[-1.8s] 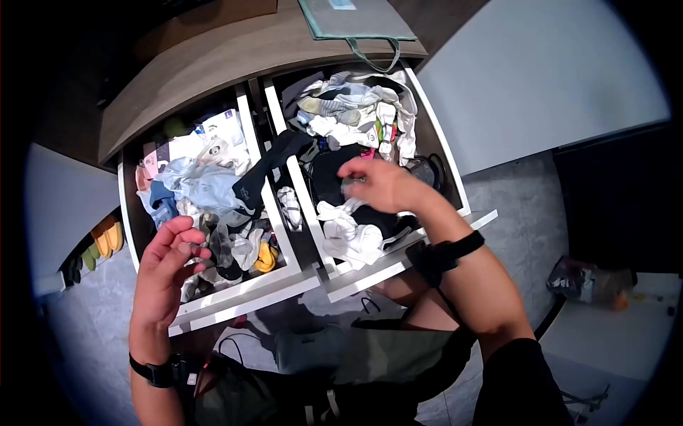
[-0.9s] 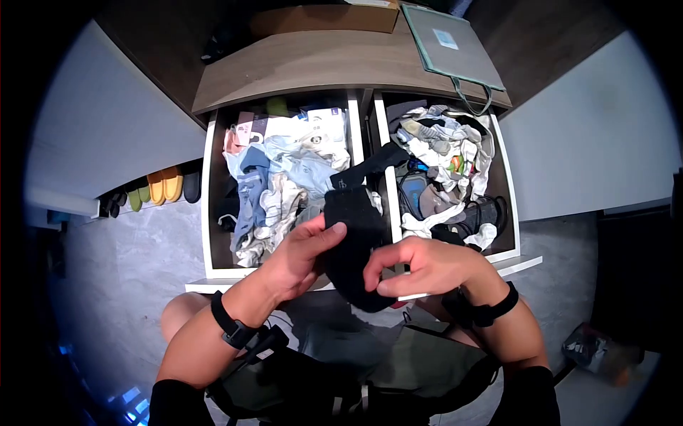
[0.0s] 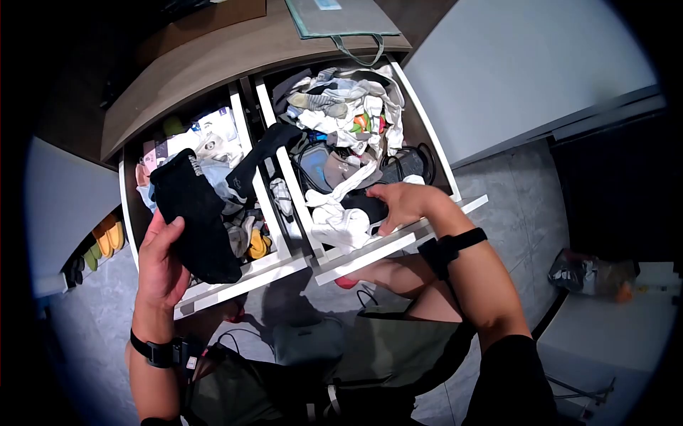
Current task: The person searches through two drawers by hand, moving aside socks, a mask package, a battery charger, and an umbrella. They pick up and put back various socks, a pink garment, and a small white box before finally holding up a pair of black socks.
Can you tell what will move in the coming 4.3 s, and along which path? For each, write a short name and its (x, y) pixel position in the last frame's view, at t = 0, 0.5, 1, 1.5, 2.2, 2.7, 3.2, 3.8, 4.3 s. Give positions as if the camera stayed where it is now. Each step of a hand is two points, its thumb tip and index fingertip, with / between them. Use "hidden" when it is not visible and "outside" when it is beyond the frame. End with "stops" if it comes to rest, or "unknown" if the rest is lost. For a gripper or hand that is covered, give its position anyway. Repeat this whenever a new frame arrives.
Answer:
black sock with white lettering: (195, 216) (174, 205) (201, 178) stops
pair of black socks with grey cuffs: (366, 207) (374, 144) (222, 206) (185, 212) (203, 235) (200, 229) (202, 228) (207, 217) (206, 231)
left hand: (178, 217)/(186, 187) (169, 208)/(172, 186) (203, 222)/(208, 204) (150, 207)/(165, 195) (195, 229)/(189, 229) (186, 250)/(173, 229) (184, 255)/(173, 221) (194, 239)/(180, 190) (200, 238)/(190, 213)
right hand: (383, 225)/(374, 199) (392, 135)/(372, 136) (236, 238)/(227, 185) (250, 234)/(230, 196) (211, 244)/(219, 201) (224, 217)/(212, 209) (228, 226)/(212, 216) (211, 278)/(199, 279) (213, 309)/(198, 289)

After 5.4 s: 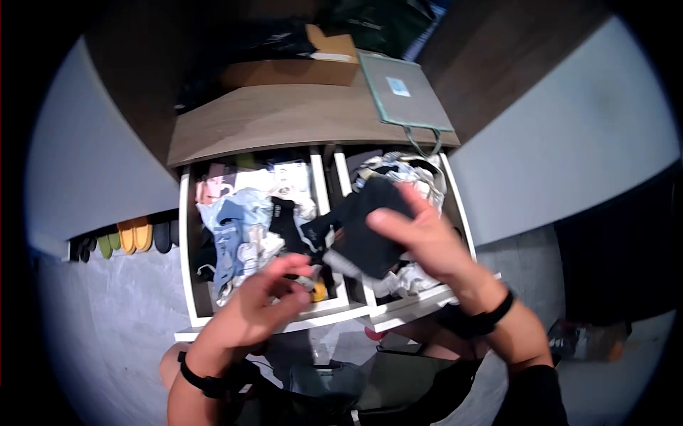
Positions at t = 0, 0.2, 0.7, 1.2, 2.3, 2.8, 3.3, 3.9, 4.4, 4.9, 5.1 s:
pair of black socks with grey cuffs: (370, 227) (405, 114) (281, 97) (288, 112) stops
blue and white mask package: (248, 209) (248, 209) (248, 209) (248, 209) (248, 209) (248, 209) (251, 216) (266, 200) (239, 206) (235, 202) (252, 216)
white sock with thin stripes: hidden (252, 250) (252, 250) (252, 250) (286, 246) hidden hidden hidden hidden hidden hidden
left hand: (306, 299)/(306, 264) (322, 331)/(324, 297) (323, 340)/(327, 318) (330, 340)/(331, 310) (329, 348)/(329, 325) (329, 349)/(328, 325) (322, 345)/(324, 324) (310, 334)/(311, 310) (218, 217)/(189, 198) (199, 241)/(184, 193) (211, 282)/(207, 202)
right hand: (375, 214)/(374, 188) (406, 93)/(399, 77) (285, 95)/(307, 86) (327, 224)/(335, 176) (300, 234)/(283, 222) (319, 222)/(319, 175) (272, 235)/(278, 210) (295, 185)/(293, 185) (295, 195)/(289, 189) (301, 240)/(298, 184) (351, 213)/(322, 210)

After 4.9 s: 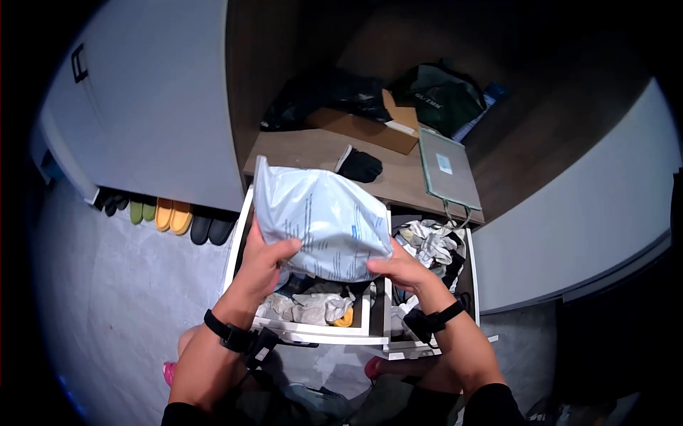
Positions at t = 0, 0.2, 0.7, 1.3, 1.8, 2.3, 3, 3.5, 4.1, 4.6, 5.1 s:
blue and white mask package: (323, 224) (351, 239) (397, 271) (394, 279) (382, 290) (326, 241) (327, 241) (329, 245) (320, 246) stops
long white sock: hidden hidden hidden hidden (420, 299) (420, 299) (420, 299) (414, 283) (436, 231) (426, 251) (426, 251)
white sock: hidden hidden hidden hidden (433, 322) (433, 322) (433, 322) (433, 322) (433, 322) (452, 307) (456, 229)
left hand: (297, 242)/(283, 202) (312, 272)/(312, 216) (302, 251)/(325, 234) (353, 297)/(344, 245) (323, 269)/(326, 259) (284, 232)/(294, 229) (287, 233)/(295, 230) (296, 233)/(303, 233) (286, 233)/(294, 232) (281, 232)/(287, 230) (280, 232)/(288, 231)
right hand: (366, 266)/(365, 226) (408, 254)/(380, 250) (408, 302)/(438, 274) (417, 283)/(417, 256) (407, 298)/(406, 277) (478, 285)/(476, 280) (453, 324)/(450, 311) (406, 328)/(404, 298) (433, 267)/(448, 238) (463, 302)/(462, 294) (430, 306)/(436, 289)

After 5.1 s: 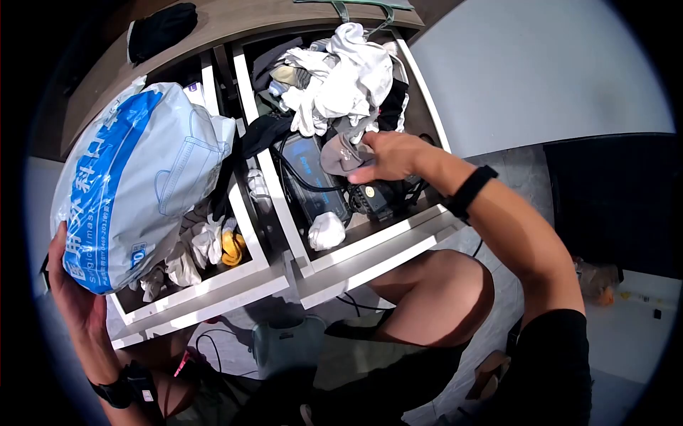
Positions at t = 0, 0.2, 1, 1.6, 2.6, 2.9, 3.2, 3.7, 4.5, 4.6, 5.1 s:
blue and white mask package: (141, 183) (141, 184) (141, 186) (139, 192) (144, 192) (145, 208) (218, 252) (398, 151) (349, 186) (351, 186) (362, 185)
grey-mauve sock: (344, 155) (335, 138) (337, 1) stops
left hand: (59, 236)/(71, 218) (62, 233)/(75, 216) (60, 235)/(73, 219) (61, 235)/(75, 223) (69, 226)/(100, 192) (70, 284)/(92, 186) (135, 355)/(139, 229) (248, 401)/(258, 337) (241, 395)/(249, 331) (241, 396)/(248, 332) (229, 396)/(231, 326)
right hand: (358, 180)/(366, 145) (348, 143)/(358, 139) (383, 210)/(370, 167) (292, 175)/(320, 159) (319, 143)/(330, 128) (385, 165)/(356, 88) (342, 294)/(295, 163) (469, 148)/(450, 120) (384, 210)/(357, 130) (388, 221)/(354, 148) (398, 219)/(372, 151)

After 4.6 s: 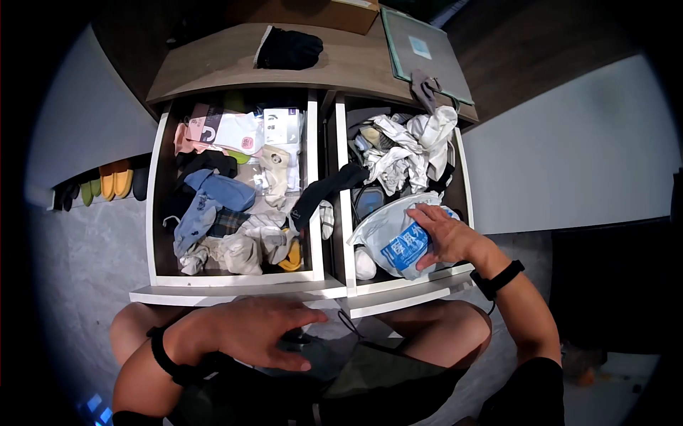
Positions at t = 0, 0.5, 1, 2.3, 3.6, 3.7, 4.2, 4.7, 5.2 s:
blue and white mask package: (400, 236) (408, 239) (407, 240) (561, 301) (440, 306) stops
black battery charger with cable: (422, 243) (422, 243) (422, 243) (422, 243) (422, 243) (421, 244) (421, 239) (418, 237) (439, 240)
left hand: (308, 368)/(323, 319) (301, 365)/(313, 311) (303, 373)/(318, 328) (300, 376)/(315, 328) (295, 350)/(311, 294) (295, 350)/(311, 294) (292, 353)/(313, 294) (293, 357)/(318, 296) (287, 357)/(309, 293)
right hand: (423, 267)/(413, 210) (430, 268)/(424, 215) (426, 268)/(419, 213) (538, 325)/(565, 289) (454, 258)/(436, 224) (442, 247)/(423, 223) (440, 245)/(427, 222) (434, 246)/(413, 216) (458, 239)/(444, 223)

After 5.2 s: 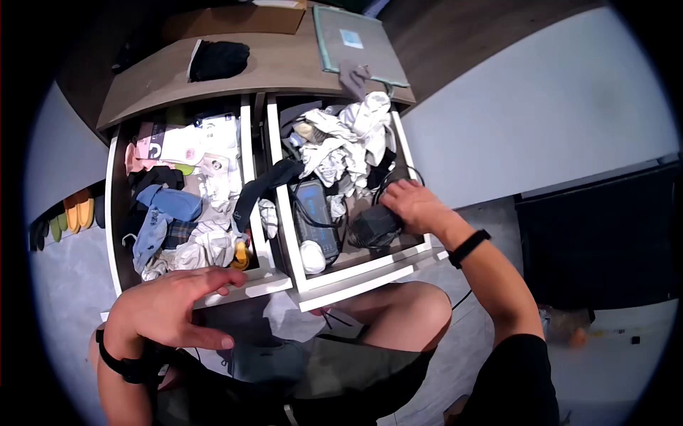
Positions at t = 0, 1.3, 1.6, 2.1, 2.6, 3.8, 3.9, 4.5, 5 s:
black battery charger with cable: (384, 222) (465, 338) (410, 339) hidden hidden hidden hidden hidden hidden
black battery charger with blue label: (316, 218) (316, 218) (316, 218) (316, 218) (316, 218) (407, 196) (457, 210) (457, 336) (421, 328)
left hand: (228, 349)/(241, 283) (232, 333)/(227, 251) (228, 315)/(222, 247) (222, 310)/(223, 244) (218, 327)/(224, 252) (209, 324)/(214, 258) (211, 320)/(215, 257) (221, 317)/(222, 255) (230, 314)/(230, 259)
right hand: (405, 217)/(387, 203) (469, 341)/(473, 328) (415, 345)/(417, 331) (389, 341)/(396, 316) (415, 229)/(415, 203) (428, 231)/(425, 167) (465, 243)/(473, 179) (451, 342)/(470, 325) (402, 335)/(423, 328)

